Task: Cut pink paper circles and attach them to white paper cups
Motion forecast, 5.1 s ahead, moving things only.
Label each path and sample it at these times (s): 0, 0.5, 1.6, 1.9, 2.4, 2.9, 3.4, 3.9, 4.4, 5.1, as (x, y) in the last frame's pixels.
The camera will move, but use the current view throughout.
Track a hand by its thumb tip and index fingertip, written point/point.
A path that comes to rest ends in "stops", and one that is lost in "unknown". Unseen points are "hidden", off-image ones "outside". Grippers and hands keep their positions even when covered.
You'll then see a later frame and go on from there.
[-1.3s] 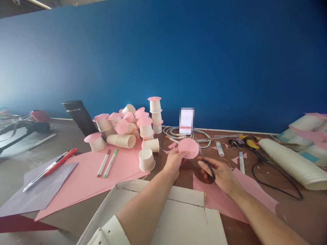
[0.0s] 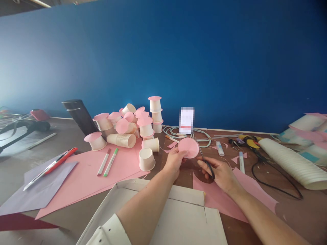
pink paper circle: (189, 148) (188, 148) (188, 148) (188, 148) (188, 147) (188, 148) (188, 148) (188, 148) (195, 153) (193, 159)
left hand: (189, 151)/(188, 149) (189, 151)/(188, 149) (190, 151)/(188, 150) (190, 151)/(188, 149) (188, 151)/(187, 149) (188, 151)/(187, 150) (189, 151)/(187, 149) (189, 151)/(187, 148) (198, 155)/(195, 151) (198, 154)/(196, 152)

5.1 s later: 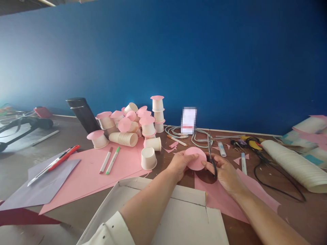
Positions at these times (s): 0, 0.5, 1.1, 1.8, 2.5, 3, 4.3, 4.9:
pink paper circle: (195, 159) (194, 157) (187, 152) stops
black-handled scissors: (211, 158) (211, 158) (205, 163) stops
left hand: (200, 154)/(198, 153) (198, 152)/(196, 150) (190, 147)/(187, 144) stops
right hand: (202, 161)/(201, 153) (202, 161)/(201, 155) (200, 164)/(195, 162) stops

